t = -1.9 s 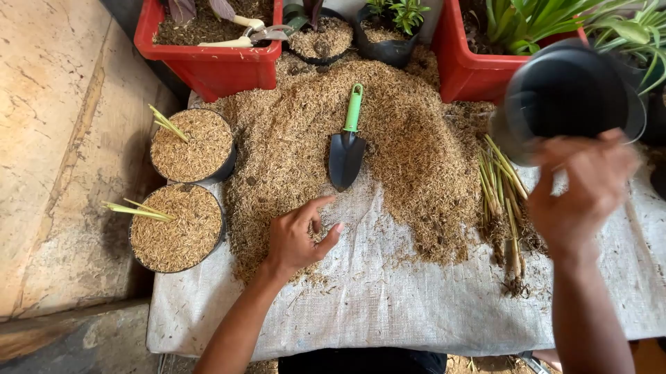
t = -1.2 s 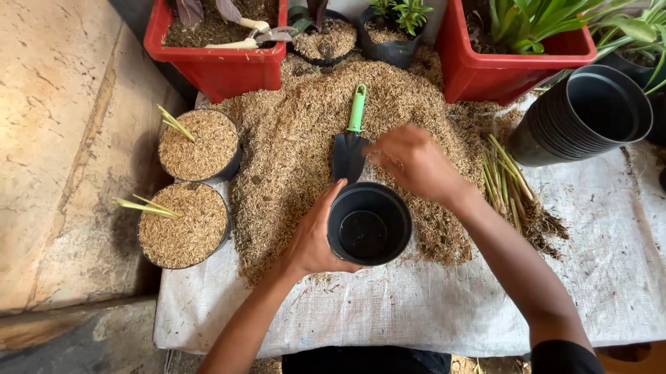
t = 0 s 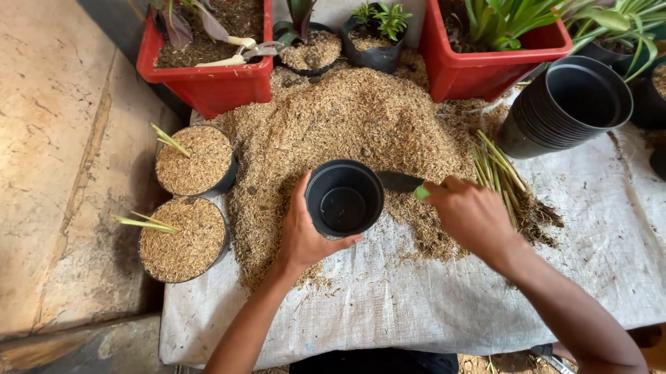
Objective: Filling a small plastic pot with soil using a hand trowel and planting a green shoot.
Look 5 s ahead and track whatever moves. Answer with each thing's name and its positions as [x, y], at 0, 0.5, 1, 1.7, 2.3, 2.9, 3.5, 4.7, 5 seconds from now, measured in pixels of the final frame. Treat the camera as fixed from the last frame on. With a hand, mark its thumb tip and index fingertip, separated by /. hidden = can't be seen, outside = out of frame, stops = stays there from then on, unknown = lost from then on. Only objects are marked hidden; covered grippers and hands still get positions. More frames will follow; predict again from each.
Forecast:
small black plastic pot: [343, 199] [345, 200] [347, 188] [314, 176] [317, 180] [306, 174] [336, 183] [352, 178] [355, 179]
hand trowel with green handle: [418, 189] [395, 178] [455, 163] [400, 192] [380, 185] [377, 183] [448, 157] [451, 219] [424, 190]
left hand: [360, 238]/[308, 172] [361, 241]/[309, 175] [364, 228]/[310, 161] [332, 213]/[271, 169] [340, 217]/[275, 171] [333, 208]/[264, 169] [360, 222]/[298, 171] [366, 215]/[325, 159] [374, 219]/[329, 160]
right hand: [437, 198]/[427, 193] [402, 190]/[400, 177] [465, 179]/[463, 166] [408, 204]/[402, 196] [392, 197]/[386, 186] [387, 197]/[383, 185] [461, 175]/[457, 159] [463, 235]/[460, 218] [427, 200]/[428, 191]

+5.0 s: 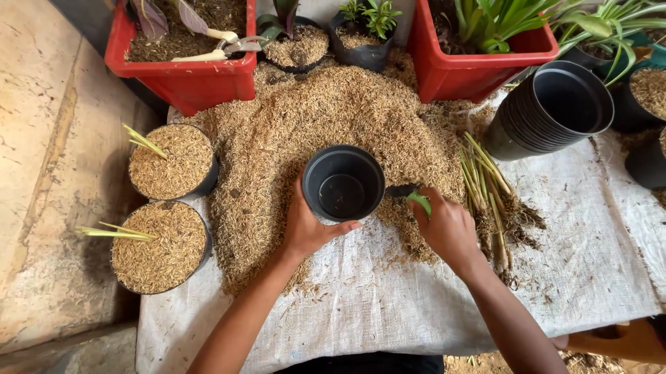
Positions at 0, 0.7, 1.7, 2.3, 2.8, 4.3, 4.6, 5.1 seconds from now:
hand trowel with green handle: [412, 194] [427, 188] [426, 242] [396, 185] [403, 172] [382, 149] [373, 168] [367, 183]
right hand: [415, 204]/[416, 194] [435, 198]/[438, 183] [434, 256]/[432, 239] [401, 199]/[398, 183] [408, 183]/[404, 167] [374, 148]/[365, 126] [357, 165]/[365, 158] [367, 180]/[400, 155]

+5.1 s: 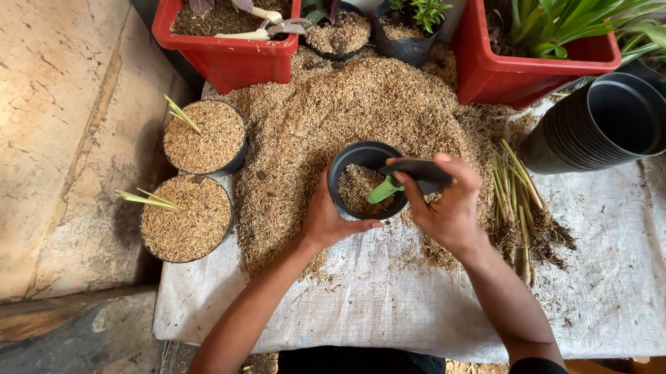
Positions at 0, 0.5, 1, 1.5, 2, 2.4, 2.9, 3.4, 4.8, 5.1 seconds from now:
hand trowel with green handle: [402, 180] [388, 184] [388, 183] [379, 175] [380, 160] [373, 162] [363, 174] [368, 185] [400, 174] [393, 174]
left hand: [380, 225]/[340, 162] [378, 223]/[332, 157] [378, 227]/[336, 155] [378, 224]/[335, 156] [379, 219]/[333, 153] [376, 220]/[331, 154] [377, 217]/[329, 152] [378, 219]/[332, 155] stops
right hand: [401, 177]/[442, 155] [399, 185]/[406, 171] [403, 181]/[399, 167] [396, 173]/[396, 167] [401, 165]/[399, 161] [398, 165]/[399, 162] [388, 179]/[389, 179] [385, 181]/[386, 177] [419, 172]/[416, 168] [412, 171]/[405, 162]

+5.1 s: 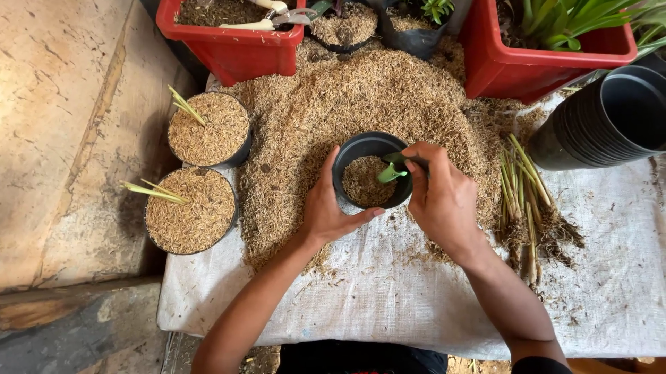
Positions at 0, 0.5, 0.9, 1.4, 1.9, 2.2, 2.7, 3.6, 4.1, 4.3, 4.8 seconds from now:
hand trowel with green handle: [399, 166] [387, 168] [386, 173] [398, 163] [395, 154] [390, 151] [375, 164] [393, 158] [390, 159] [387, 168] [395, 173]
right hand: [417, 163]/[410, 154] [409, 162]/[410, 154] [406, 165]/[404, 159] [419, 158]/[420, 142] [411, 153]/[408, 138] [407, 153]/[405, 141] [393, 165]/[396, 158] [411, 154]/[410, 146] [414, 158]/[413, 153] [407, 164]/[403, 158] [412, 163]/[407, 156]

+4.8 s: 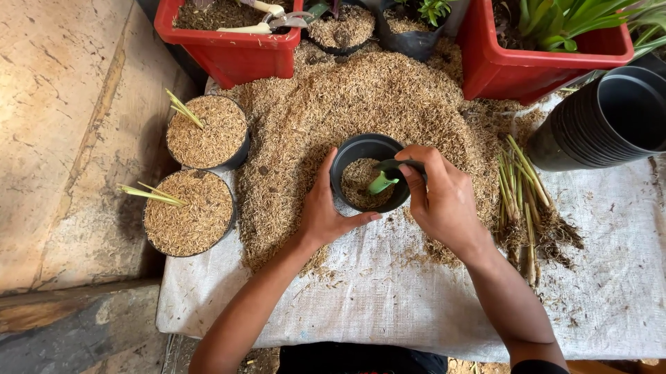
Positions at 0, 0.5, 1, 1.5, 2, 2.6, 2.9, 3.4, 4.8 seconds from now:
hand trowel with green handle: [391, 175] [396, 166] [387, 169] [396, 181] [403, 176] [405, 163] [402, 158] [379, 156] [401, 164]
right hand: [408, 165]/[402, 158] [416, 159]/[410, 149] [407, 163]/[399, 153] [418, 169]/[411, 156] [420, 168]/[411, 158] [427, 160]/[415, 150] [423, 155]/[412, 147] [401, 162]/[390, 157] [418, 157]/[407, 152]

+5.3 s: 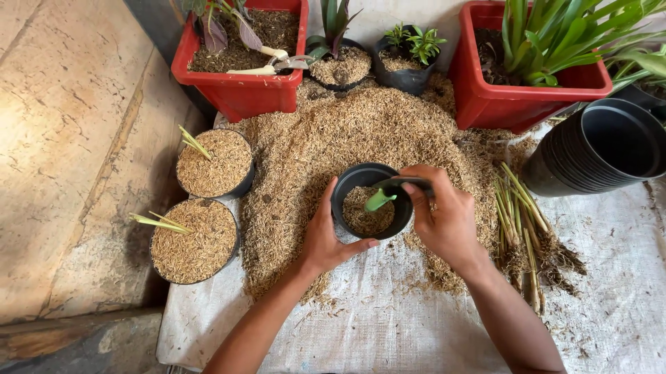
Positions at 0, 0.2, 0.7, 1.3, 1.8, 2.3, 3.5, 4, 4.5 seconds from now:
hand trowel with green handle: [392, 190] [387, 191] [377, 203] [394, 192] [393, 190] [392, 189] [394, 191] [394, 190] [393, 202]
right hand: [411, 184]/[405, 172] [401, 187]/[394, 175] [396, 200]/[383, 190] [416, 185]/[403, 173] [413, 187]/[403, 176] [412, 185]/[404, 176] [411, 187]/[400, 178] [413, 187]/[403, 176] [416, 198]/[406, 190]

